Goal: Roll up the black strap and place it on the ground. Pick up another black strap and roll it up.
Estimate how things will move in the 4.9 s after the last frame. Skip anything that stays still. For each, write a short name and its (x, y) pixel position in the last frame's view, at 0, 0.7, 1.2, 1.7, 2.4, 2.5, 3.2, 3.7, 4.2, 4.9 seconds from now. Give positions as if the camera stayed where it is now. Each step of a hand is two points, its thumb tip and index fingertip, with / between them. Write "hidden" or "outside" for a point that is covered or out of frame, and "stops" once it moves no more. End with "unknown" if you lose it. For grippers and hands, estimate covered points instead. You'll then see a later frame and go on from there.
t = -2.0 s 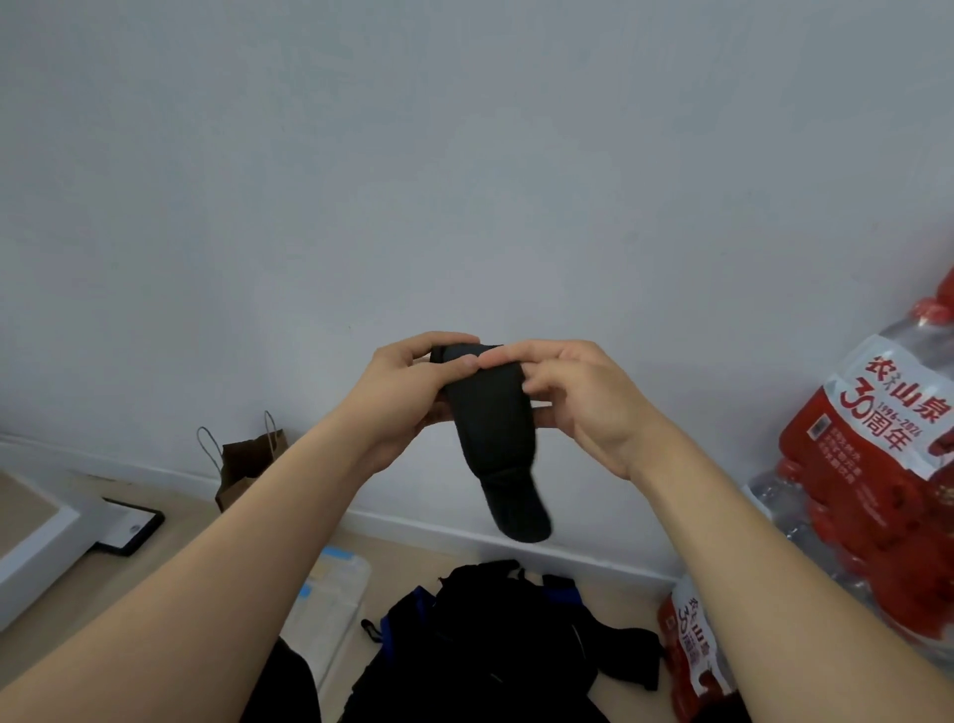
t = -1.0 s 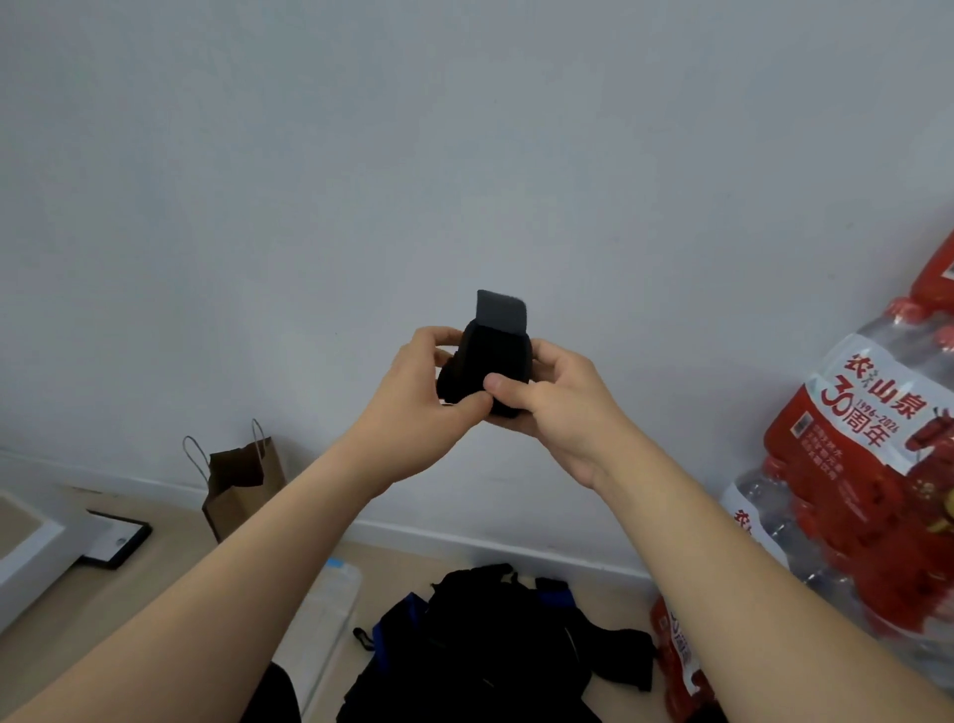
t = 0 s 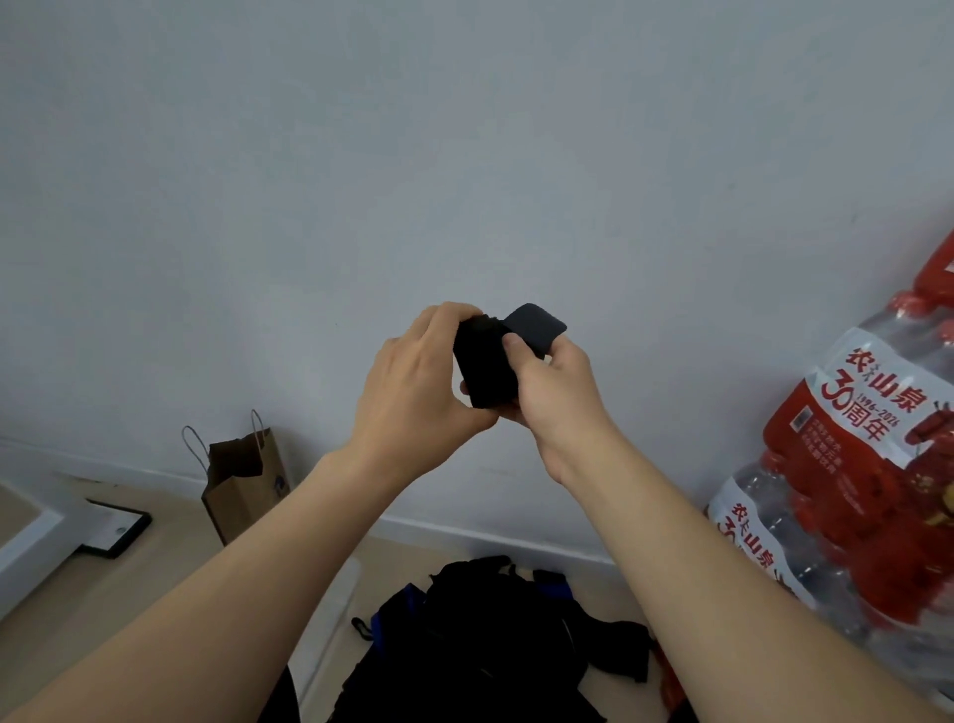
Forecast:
black strap with rounded tab: (493, 358) (499, 356) (480, 357) (465, 352) (456, 366) (448, 362) (409, 463) (354, 643) outside outside
left hand: (490, 401)/(479, 325) (495, 404)/(472, 362) (478, 364)/(485, 357) (442, 326)/(448, 318) (427, 341)/(441, 375) (414, 340)/(434, 368) (401, 456)/(411, 476) (363, 681)/(347, 651) outside outside
right hand: (508, 342)/(503, 335) (505, 336)/(501, 324) (491, 338)/(482, 345) (472, 341)/(475, 356) (444, 385)/(446, 347) (428, 381)/(438, 342) (383, 488)/(403, 450) (425, 719)/(406, 655) outside outside

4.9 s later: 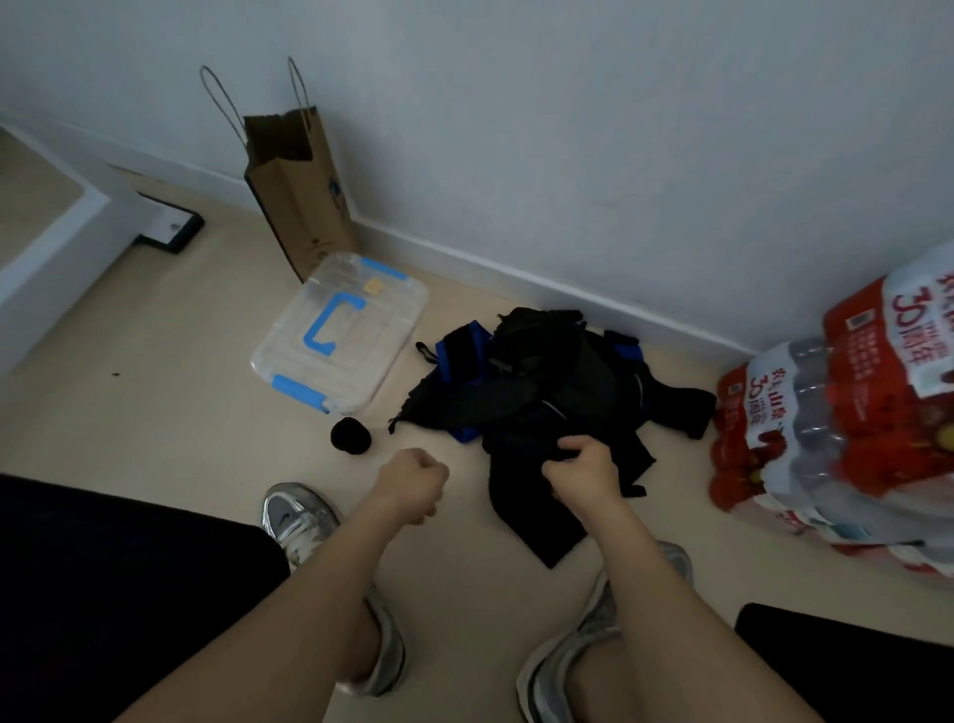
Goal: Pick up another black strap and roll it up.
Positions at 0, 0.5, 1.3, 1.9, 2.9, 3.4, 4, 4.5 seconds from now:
long black strap with grey edging: (549, 402) (549, 402) (549, 402) (549, 402) (552, 429) (587, 439) (655, 464) (638, 512)
black wrist wrap with thumb loop: (534, 507) (507, 534) (462, 486) (444, 513) (471, 538) stops
left hand: (437, 469)/(437, 481) (496, 513)/(493, 500) (492, 427)/(469, 393) (466, 428)/(449, 417) (484, 479)/(517, 441) (495, 494)/(528, 424) (554, 430)/(550, 475) (581, 476)/(592, 480)
right hand: (547, 470)/(562, 446) (533, 563)/(528, 556) (521, 500)/(514, 483) (519, 475)/(532, 488) (528, 458)/(525, 461) (559, 467)/(564, 458) (675, 421)/(691, 430) (601, 489)/(580, 509)

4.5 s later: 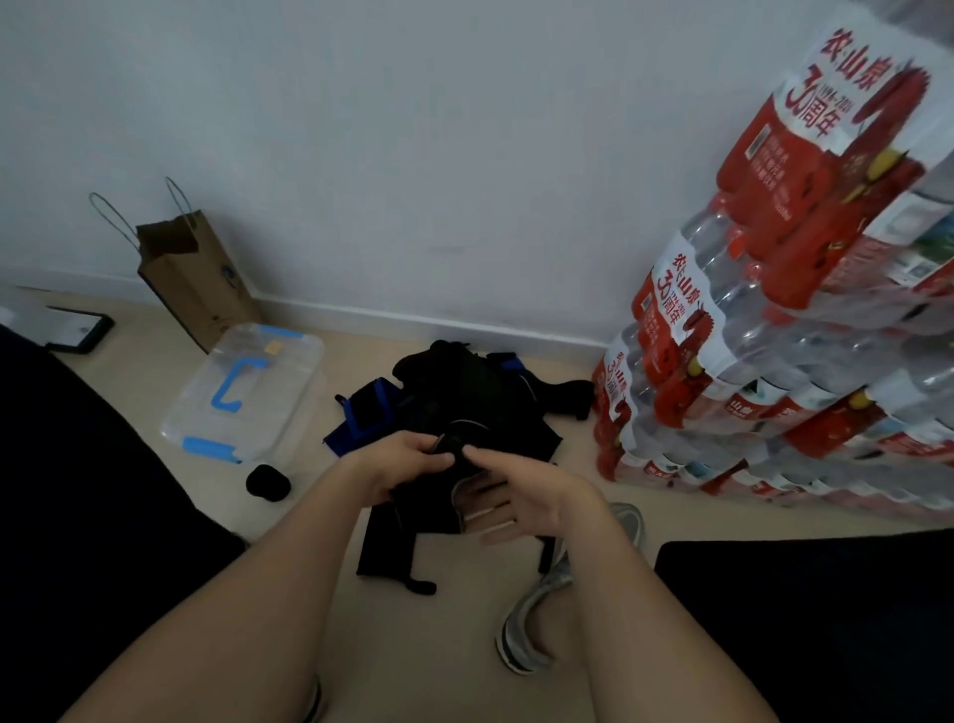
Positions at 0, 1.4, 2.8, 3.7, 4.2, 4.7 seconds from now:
long black strap with grey edging: (452, 455) (387, 530) (398, 482) (417, 484) (411, 506) (390, 515)
left hand: (452, 461)/(464, 464) (375, 447)/(385, 454) (406, 427)/(413, 442) (425, 427)/(414, 471) (430, 462)/(433, 477) (406, 451)/(417, 452)
right hand: (459, 463)/(459, 491) (478, 593)/(488, 570) (467, 374)/(475, 384) (469, 445)/(451, 448) (447, 482)/(436, 482) (443, 457)/(408, 422)

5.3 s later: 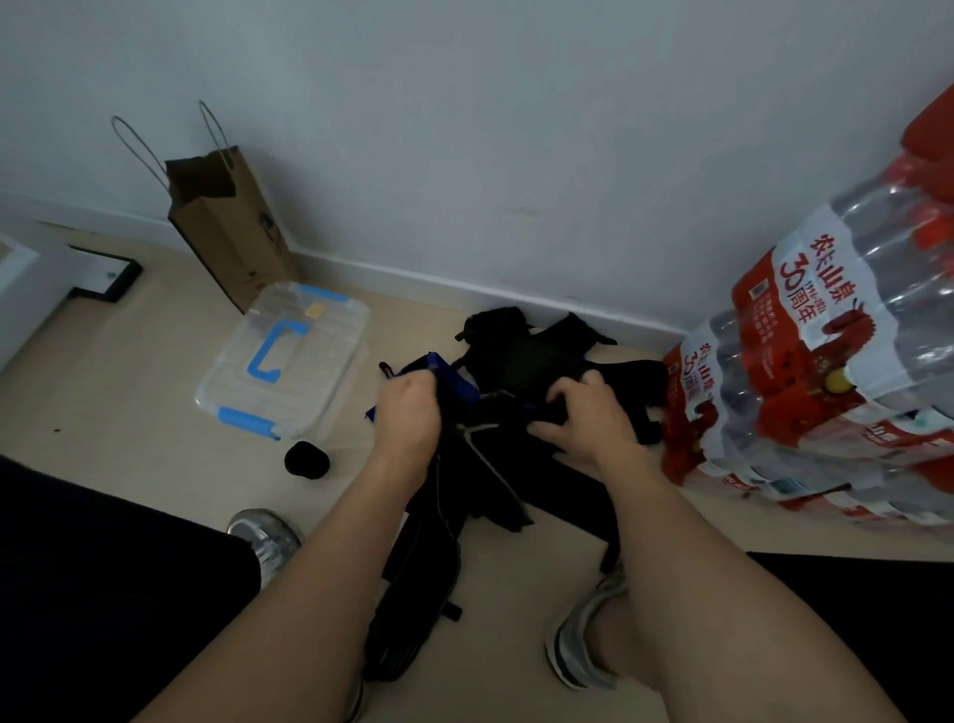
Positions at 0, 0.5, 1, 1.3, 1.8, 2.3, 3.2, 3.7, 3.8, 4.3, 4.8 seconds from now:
long black strap with grey edging: (443, 499) (465, 468) (461, 440) (394, 558) (372, 582) (410, 543) (468, 432) (543, 309) (584, 288) (504, 198) (479, 138)
left hand: (429, 387)/(438, 391) (465, 388)/(482, 405) (446, 373)/(456, 407) (416, 462)/(407, 468) (367, 478)/(353, 493) (400, 455)/(382, 460) (486, 383)/(514, 374) (561, 326)/(489, 276) (571, 275)/(484, 206) outside outside
right hand: (532, 428)/(554, 401) (530, 400)/(534, 403) (554, 445)/(587, 408) (538, 431)/(536, 428) (444, 585)/(402, 532) (484, 537)/(474, 516) (506, 328)/(484, 390) outside/(680, 64) outside outside (480, 2)/(505, 3)

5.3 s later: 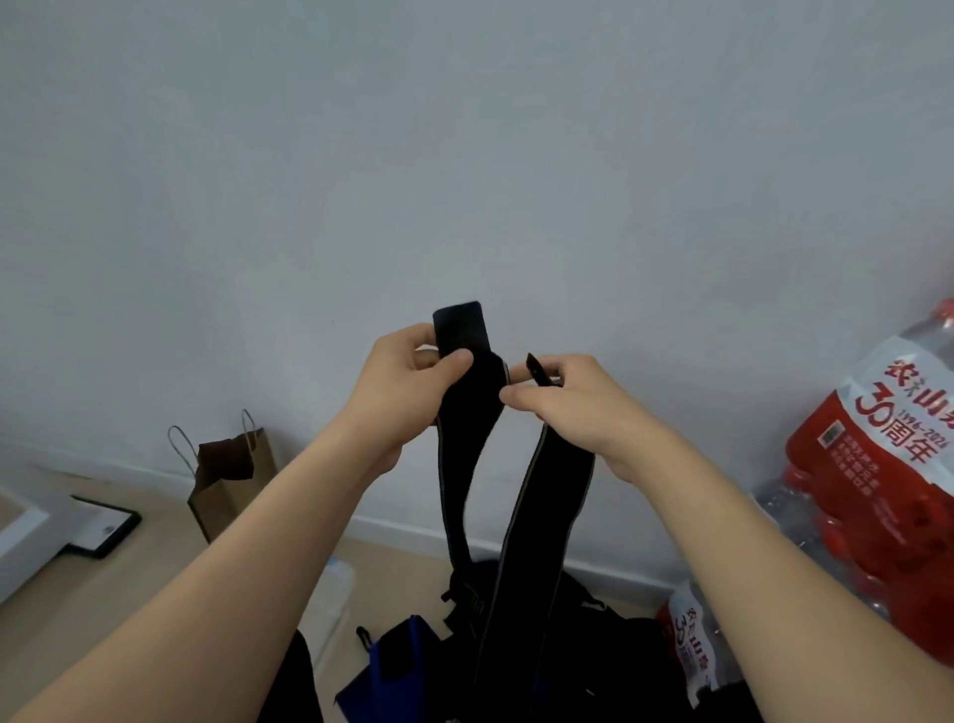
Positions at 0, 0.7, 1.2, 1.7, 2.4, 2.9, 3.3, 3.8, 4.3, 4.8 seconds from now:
long black strap with grey edging: (529, 529) (490, 505) (514, 500) (486, 486) (513, 455) (482, 420) (489, 463) (497, 467) (532, 507) (579, 534)
left hand: (461, 356)/(468, 353) (453, 373)/(469, 395) (418, 353)/(449, 376) (446, 392)/(472, 372) (459, 401)/(468, 336) (480, 373)/(472, 323) (476, 372)/(462, 342) (446, 360)/(412, 389) (451, 384)/(493, 385) (461, 431)/(513, 436)
right hand: (502, 391)/(498, 391) (513, 384)/(479, 408) (492, 448)/(498, 469) (504, 341)/(506, 396) (502, 402)/(506, 388) (486, 411)/(516, 378) (462, 405)/(477, 429) (490, 381)/(495, 419) (501, 369)/(503, 419) (536, 403)/(529, 438)

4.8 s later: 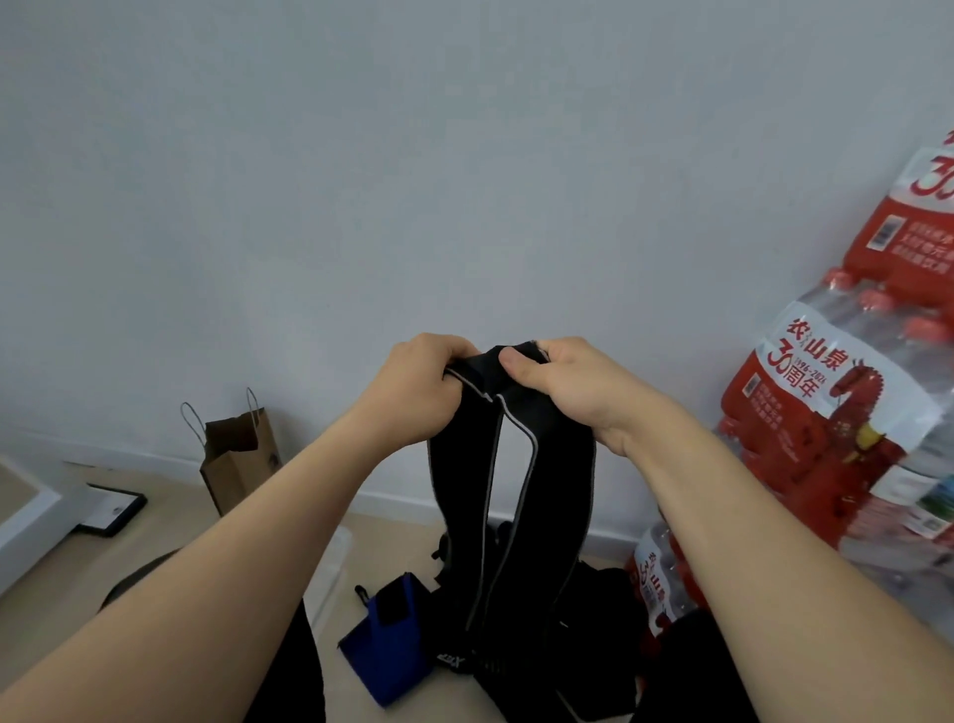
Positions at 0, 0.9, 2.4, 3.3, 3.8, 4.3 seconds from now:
long black strap with grey edging: (537, 455) (482, 454) (451, 446) (460, 416) stops
left hand: (442, 379)/(484, 382) (455, 404)/(445, 401) (449, 348)/(466, 339) (459, 316)/(478, 308) (457, 313)/(464, 304) (456, 328)/(460, 325)
right hand: (501, 353)/(496, 382) (470, 349)/(459, 360) (474, 332)/(469, 319) (480, 312)/(474, 302) (470, 317)/(488, 287) (474, 327)/(479, 318)

